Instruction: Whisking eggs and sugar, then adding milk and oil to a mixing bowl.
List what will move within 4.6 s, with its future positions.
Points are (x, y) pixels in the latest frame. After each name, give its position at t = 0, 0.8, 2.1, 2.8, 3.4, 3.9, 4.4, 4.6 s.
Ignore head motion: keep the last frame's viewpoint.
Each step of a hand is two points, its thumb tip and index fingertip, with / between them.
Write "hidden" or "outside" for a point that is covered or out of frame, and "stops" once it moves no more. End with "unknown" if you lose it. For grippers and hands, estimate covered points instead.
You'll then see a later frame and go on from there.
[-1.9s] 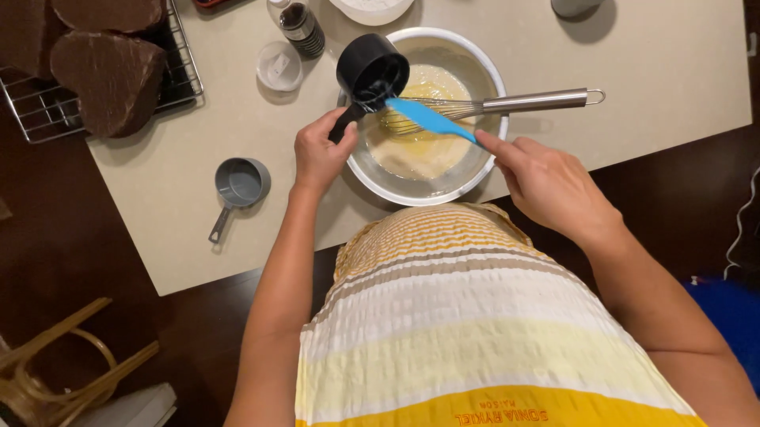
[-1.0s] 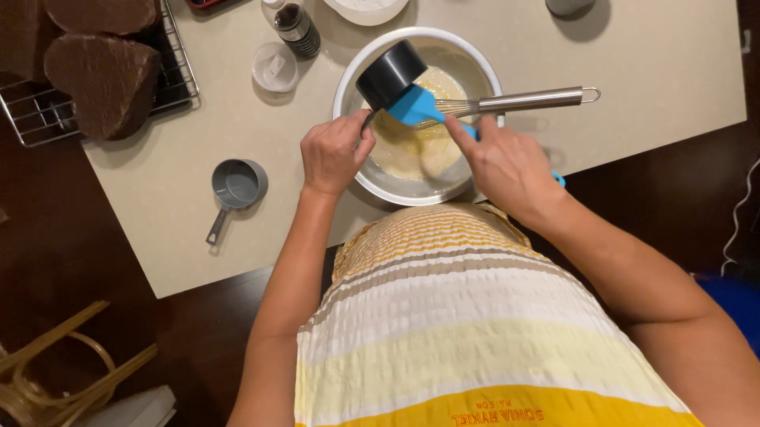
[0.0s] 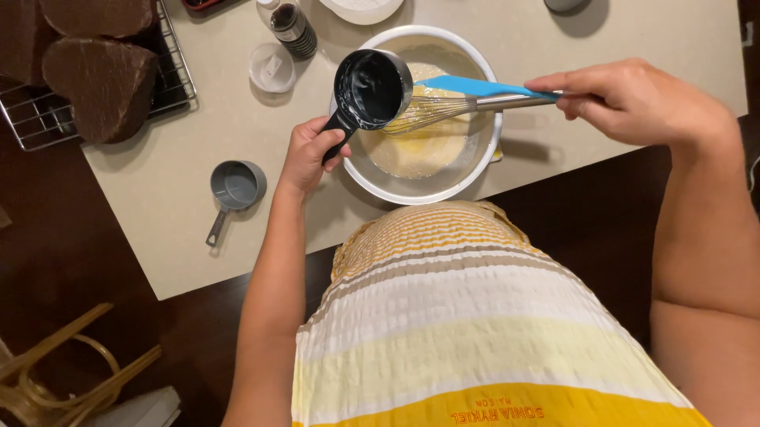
black measuring cup: (370, 90) (367, 81) (348, 60) (382, 85) (361, 68) (371, 70) (378, 70) (388, 65)
blue silicone spatula: (505, 89) (508, 69) (458, 108) (455, 61) (445, 127) (480, 74) (459, 89) (433, 116)
left hand: (340, 132)/(345, 132) (338, 130)/(345, 127) (326, 114)/(336, 113) (338, 129)/(352, 131) (327, 113)/(339, 114) (329, 114)/(342, 115) (348, 113)/(361, 113) (348, 110)/(360, 112)
right hand: (586, 104)/(533, 80) (546, 94)/(523, 82) (489, 137)/(473, 110) (487, 88)/(466, 69) (479, 143)/(455, 121) (509, 105)/(491, 83) (485, 117)/(468, 90) (475, 137)/(456, 111)

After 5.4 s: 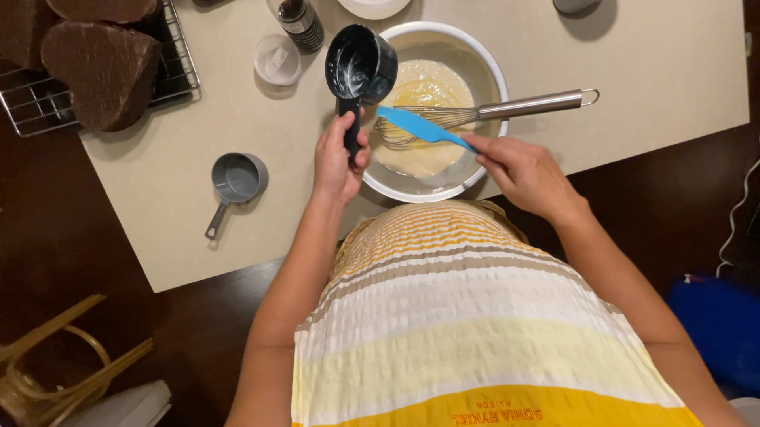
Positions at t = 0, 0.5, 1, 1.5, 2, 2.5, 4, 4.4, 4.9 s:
black measuring cup: (360, 66) (355, 80) (373, 99) (348, 94) (332, 89) (324, 87) (377, 104) (386, 110) (395, 96)
blue silicone spatula: (445, 135) (466, 111) (453, 85) (494, 158) (501, 122) (515, 15) outside stops
left hand: (348, 115)/(361, 114) (343, 123)/(355, 122) (341, 140)/(353, 140) (339, 147)/(347, 151) (338, 148)/(341, 150) (341, 153)/(338, 153) (383, 157)/(380, 158) (391, 158)/(393, 160) (397, 144)/(399, 144)
right hand: (483, 158)/(467, 134) (501, 144)/(488, 115) (483, 132)/(471, 103) (526, 172)/(508, 149) (531, 155)/(508, 141) (531, 63)/(538, 40) outside outside unknown

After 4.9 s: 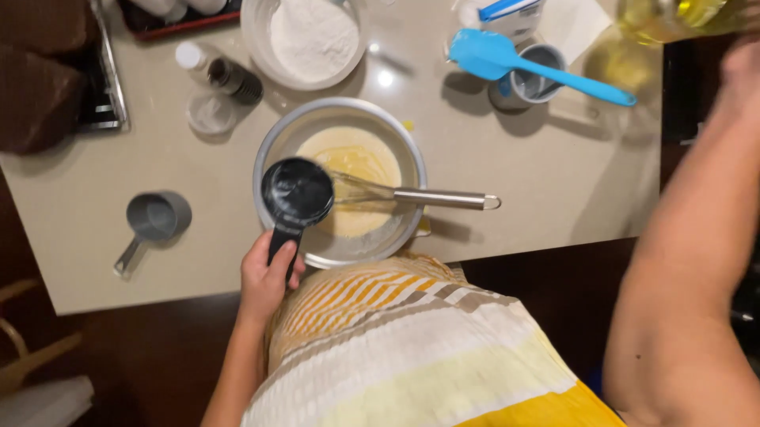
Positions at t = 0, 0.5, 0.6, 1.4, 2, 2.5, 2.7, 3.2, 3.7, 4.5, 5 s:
black measuring cup: (297, 195) (323, 195) (327, 202) (331, 217) (332, 219) (333, 219) (333, 220) (332, 221) (332, 223) (324, 203) (298, 199)
glass measuring jug: (578, 54) (533, 97) (471, 123) (390, 191) (389, 199) (387, 196) (388, 196) (387, 195) (443, 176) (537, 161) (648, 8)
left hand: (292, 243)/(297, 240) (294, 237)/(311, 240) (296, 241)/(313, 245) (299, 248)/(312, 256) (299, 250)/(314, 254) (301, 250)/(316, 254) (300, 251)/(316, 254) (301, 251)/(315, 255) (297, 256)/(314, 255) (284, 245)/(302, 249) (274, 244)/(293, 242)

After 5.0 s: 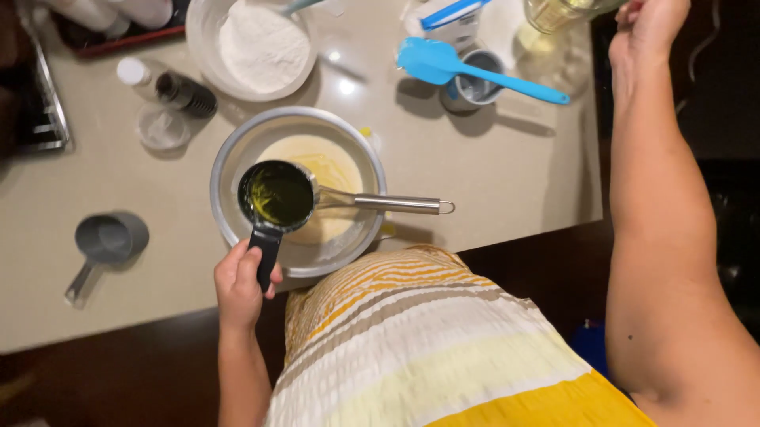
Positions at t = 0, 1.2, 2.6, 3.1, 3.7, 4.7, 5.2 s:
black measuring cup: (275, 199) (197, 267) (235, 277) (230, 280) (215, 304) stops
metal whisk: (361, 202) (361, 202) (352, 236) (398, 218) (374, 215) (362, 185) (389, 168)
glass measuring jug: (568, 9) (479, 54) hidden hidden hidden hidden hidden
left hand: (254, 247)/(274, 245) (198, 312)/(215, 305) (211, 306)/(226, 301) (205, 310)/(209, 301) (221, 251)/(211, 226) (221, 242)/(217, 217) (219, 243)/(215, 219)
right hand: outside (519, 118)/(516, 116) (379, 253)/(382, 227) (448, 239)/(448, 206) (428, 166)/(419, 187) (410, 130)/(408, 156) (442, 120)/(432, 149)

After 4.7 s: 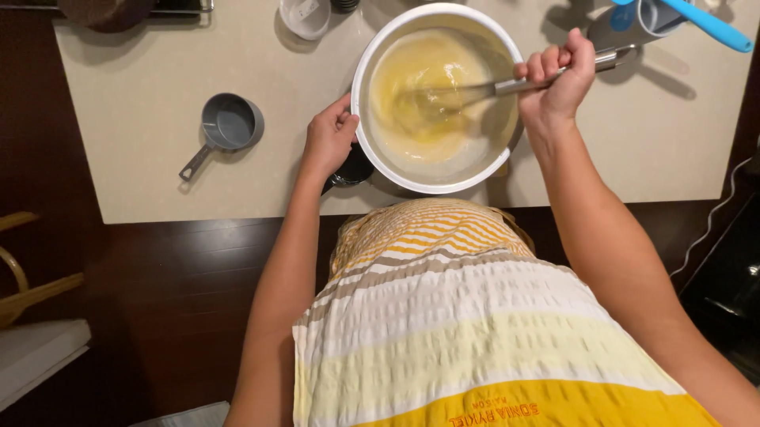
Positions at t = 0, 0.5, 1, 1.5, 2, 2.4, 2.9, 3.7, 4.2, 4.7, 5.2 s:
metal whisk: (513, 85) (551, 69) (516, 92) (537, 71) (523, 95) (544, 76) (510, 97) (547, 67) (522, 96) (531, 68) (545, 75)
right hand: (593, 27)/(576, 60) (638, 18)/(609, 54) (590, 25)/(578, 59) (616, 26)/(594, 57) (592, 24)/(581, 52) (623, 23)/(602, 49) (577, 32)/(568, 61) (626, 16)/(603, 49) (583, 25)/(577, 54) (604, 21)/(586, 48) (629, 15)/(608, 40)

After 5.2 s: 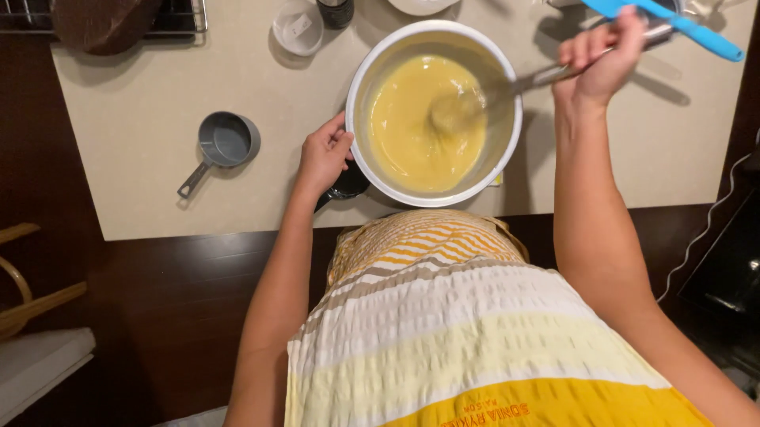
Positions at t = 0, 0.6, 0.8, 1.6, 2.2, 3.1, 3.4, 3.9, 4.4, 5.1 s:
metal whisk: (543, 77) (546, 72) (523, 96) (532, 68) (536, 69) (552, 86) (543, 102) (539, 89) (553, 88) (560, 64)
small clear plastic container: (298, 30) (298, 30) (298, 30) (298, 30) (298, 30) (297, 23) outside hidden hidden hidden
left hand: (351, 133)/(349, 110) (351, 134)/(348, 111) (353, 133)/(350, 110) (351, 130)/(350, 108) (352, 130)/(351, 108) (304, 55)/(301, 48) outside unknown
right hand: (624, 17)/(604, 42) (633, 15)/(608, 44) (587, 18)/(576, 48) (604, 18)/(588, 47) (607, 17)/(588, 52) (647, 31)/(619, 60) (608, 41)/(596, 69) (625, 43)/(604, 71) (624, 23)/(607, 52) outside/(607, 15)

